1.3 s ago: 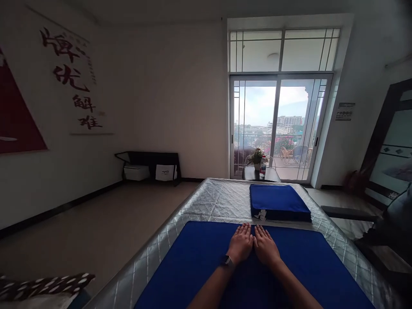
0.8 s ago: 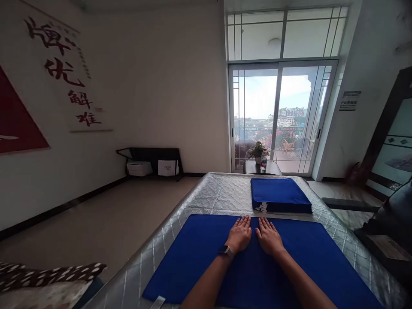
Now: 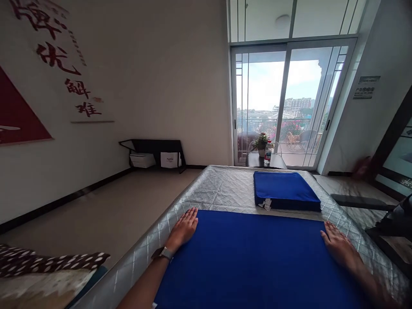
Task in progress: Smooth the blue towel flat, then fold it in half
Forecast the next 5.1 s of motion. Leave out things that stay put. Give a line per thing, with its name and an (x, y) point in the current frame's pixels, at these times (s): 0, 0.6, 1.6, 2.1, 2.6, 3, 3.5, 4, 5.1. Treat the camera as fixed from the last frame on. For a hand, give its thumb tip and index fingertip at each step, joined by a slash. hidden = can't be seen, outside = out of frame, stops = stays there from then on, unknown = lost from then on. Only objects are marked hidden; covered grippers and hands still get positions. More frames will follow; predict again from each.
left hand: (195, 220)/(197, 210) (195, 221)/(199, 211) (258, 229)/(260, 218) (242, 225)/(242, 215) (199, 217)/(198, 209) (199, 217)/(199, 209) (222, 216)/(222, 208) (259, 230)/(259, 218) (198, 219)/(198, 210)
right hand: (324, 237)/(322, 226) (326, 239)/(323, 226) (260, 233)/(257, 219) (286, 231)/(286, 219) (322, 235)/(323, 224) (323, 236)/(325, 224) (298, 230)/(298, 218) (259, 231)/(257, 217) (329, 236)/(327, 226)

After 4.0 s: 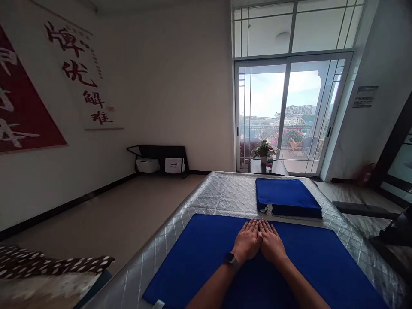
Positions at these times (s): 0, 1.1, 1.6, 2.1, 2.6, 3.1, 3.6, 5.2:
left hand: (260, 236)/(260, 224) (201, 223)/(201, 215) (200, 225)/(198, 215) (203, 221)/(200, 214) (260, 249)/(257, 234) (253, 246)/(249, 232) (194, 241)/(193, 229) (266, 266)/(263, 246)
right hand: (260, 236)/(258, 223) (329, 243)/(328, 233) (331, 246)/(331, 233) unknown

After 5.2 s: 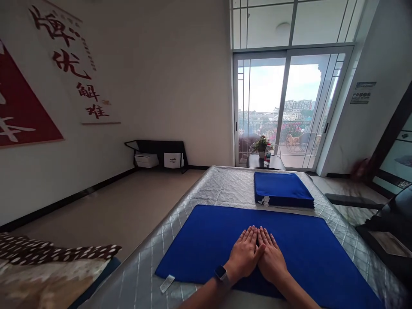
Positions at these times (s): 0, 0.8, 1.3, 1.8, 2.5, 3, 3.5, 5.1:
left hand: (262, 246)/(259, 230) (189, 246)/(188, 230) (191, 245)/(187, 231) (245, 261)/(243, 237) (254, 276)/(252, 248) (181, 259)/(178, 237) (188, 248)/(187, 232) (193, 235)/(190, 222)

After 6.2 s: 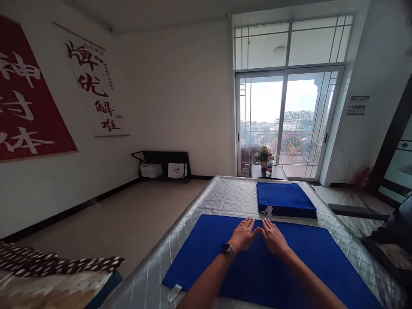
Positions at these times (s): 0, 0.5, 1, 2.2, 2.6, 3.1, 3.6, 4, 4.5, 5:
left hand: (257, 230)/(256, 221) (261, 231)/(258, 222) (212, 223)/(207, 215) (210, 222)/(205, 215) (210, 222)/(205, 215) (244, 223)/(242, 216) (262, 229)/(260, 220) (237, 226)/(239, 217) (211, 222)/(209, 215) (207, 223)/(209, 216)
right hand: (262, 231)/(262, 222) (260, 233)/(261, 223) (324, 242)/(322, 232) (323, 240)/(323, 230) (324, 240)/(323, 230) (276, 230)/(276, 220) (260, 233)/(258, 221) (291, 232)/(291, 223) (320, 240)/(320, 229) (320, 239)/(320, 229)

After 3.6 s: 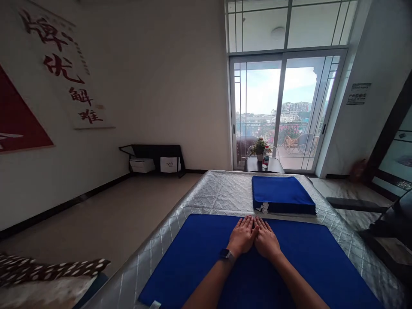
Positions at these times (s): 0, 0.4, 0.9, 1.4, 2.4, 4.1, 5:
left hand: (257, 229)/(255, 219) (230, 225)/(232, 215) (202, 222)/(199, 214) (197, 223)/(200, 214) (255, 231)/(256, 221) unknown
right hand: (255, 233)/(252, 220) (289, 231)/(289, 221) (320, 238)/(319, 225) (320, 237)/(319, 226) (256, 233)/(253, 220) (269, 232)/(269, 220) (312, 235)/(308, 224)

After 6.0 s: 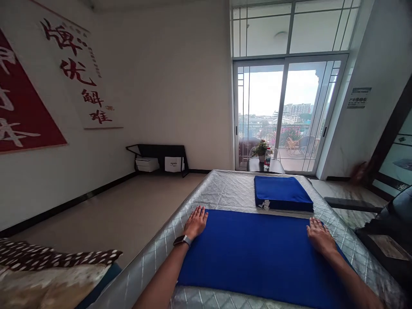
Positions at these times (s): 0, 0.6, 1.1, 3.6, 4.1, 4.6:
left hand: (207, 215)/(207, 206) (257, 229)/(257, 219) (209, 219)/(211, 211) (235, 241)/(238, 228) (225, 254)/(226, 238) (202, 248)/(203, 234)
right hand: (308, 228)/(310, 220) (257, 229)/(256, 219) unknown

